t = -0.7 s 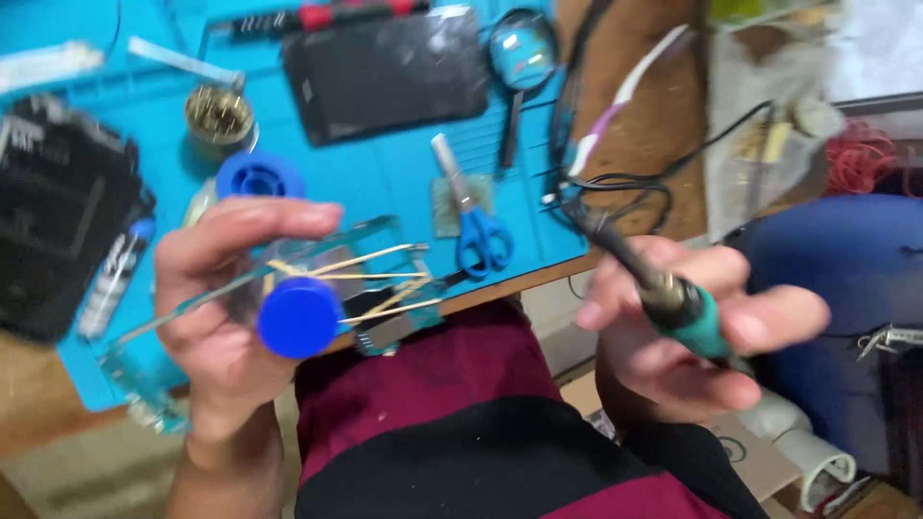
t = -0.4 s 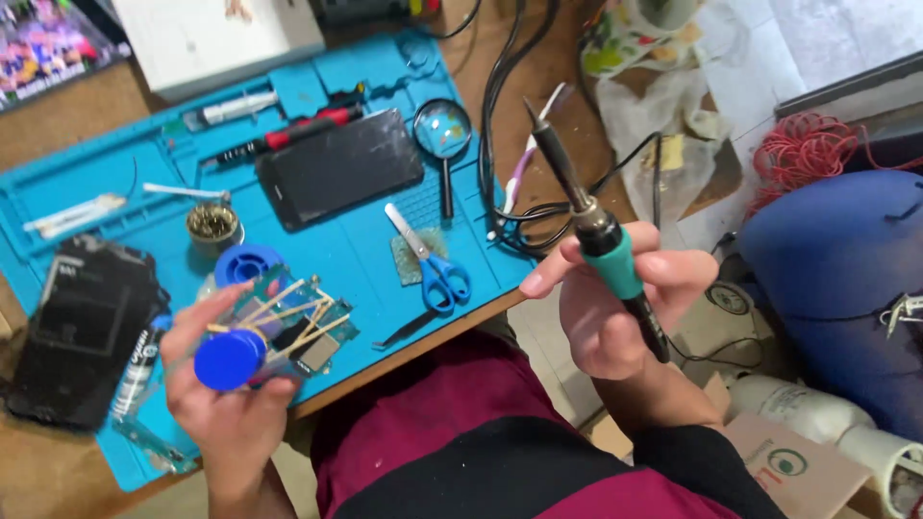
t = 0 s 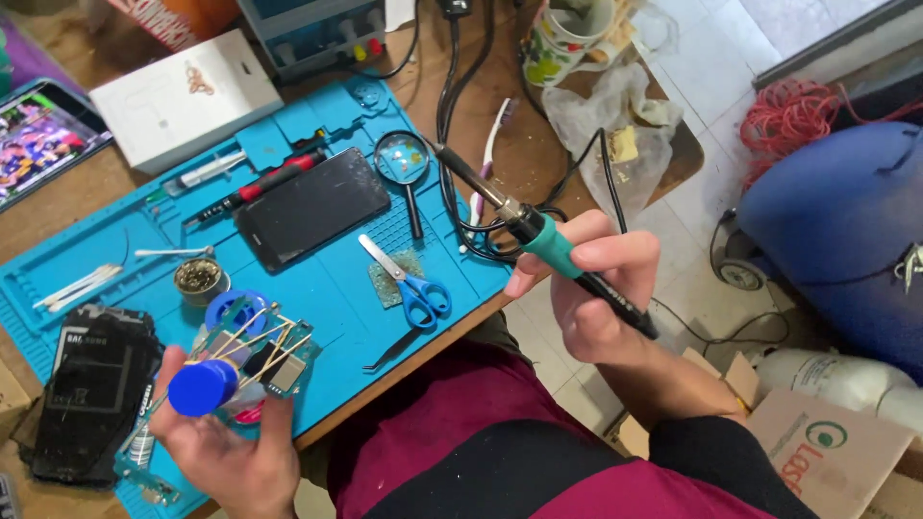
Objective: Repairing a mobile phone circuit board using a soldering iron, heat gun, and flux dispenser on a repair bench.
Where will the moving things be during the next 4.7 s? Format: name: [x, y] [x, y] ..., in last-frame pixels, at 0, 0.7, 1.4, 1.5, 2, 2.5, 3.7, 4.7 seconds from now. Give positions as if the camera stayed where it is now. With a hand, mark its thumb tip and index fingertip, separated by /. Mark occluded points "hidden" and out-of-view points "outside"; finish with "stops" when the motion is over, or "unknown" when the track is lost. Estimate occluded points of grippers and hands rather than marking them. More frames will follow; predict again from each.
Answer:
soldering iron with teal grip: [539, 236] [760, 262] [572, 270] [574, 263] hidden hidden hidden hidden
green and cream flux tube: [210, 355] [210, 355] [210, 355] [210, 355] [210, 355] [210, 355] [23, 513] [516, 288]
left hand: [281, 389]/[189, 373] [291, 409]/[194, 404] [292, 426]/[232, 420] [296, 427]/[243, 424] [284, 414]/[265, 409] [288, 458]/[297, 439] outside [360, 475]/[342, 439]
right hand: [596, 300]/[582, 260] [720, 259]/[739, 288] [556, 276]/[571, 280] [549, 271]/[572, 275] [558, 257]/[565, 256] [557, 289]/[577, 292] outside/[434, 505] [399, 412]/[413, 337]

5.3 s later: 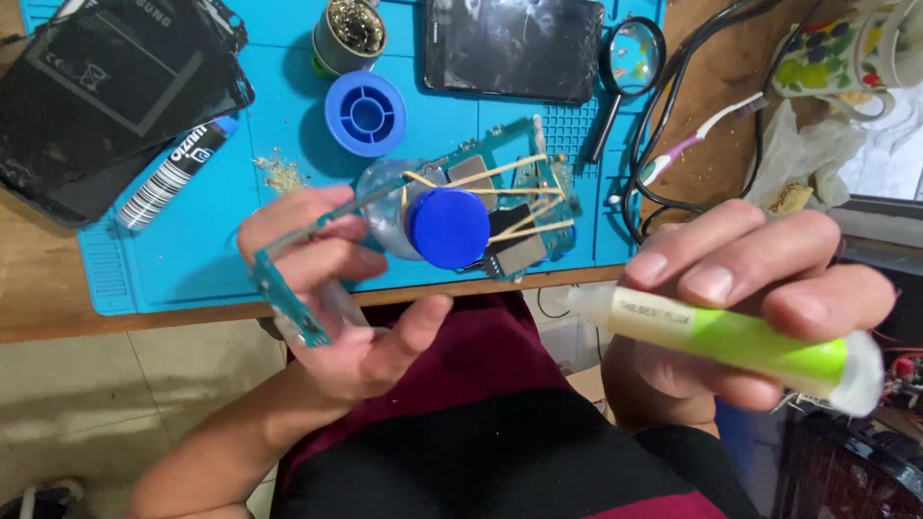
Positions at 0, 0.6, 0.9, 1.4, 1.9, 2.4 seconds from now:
blue-capped bottle with circuit board rubber-banded to it: [437, 221] [430, 235] stops
green and cream flux tube: [725, 340] [685, 304] [650, 315] [641, 312] stops
left hand: [433, 302]/[369, 269] [440, 292]/[358, 218] [448, 289]/[352, 223] [453, 286]/[351, 233] [458, 278]/[352, 230] [449, 278]/[349, 226]
right hand: [754, 388]/[777, 309] [707, 349]/[721, 269] [676, 359]/[688, 274] [662, 359]/[677, 271] [644, 363]/[679, 278] [647, 374]/[684, 292]

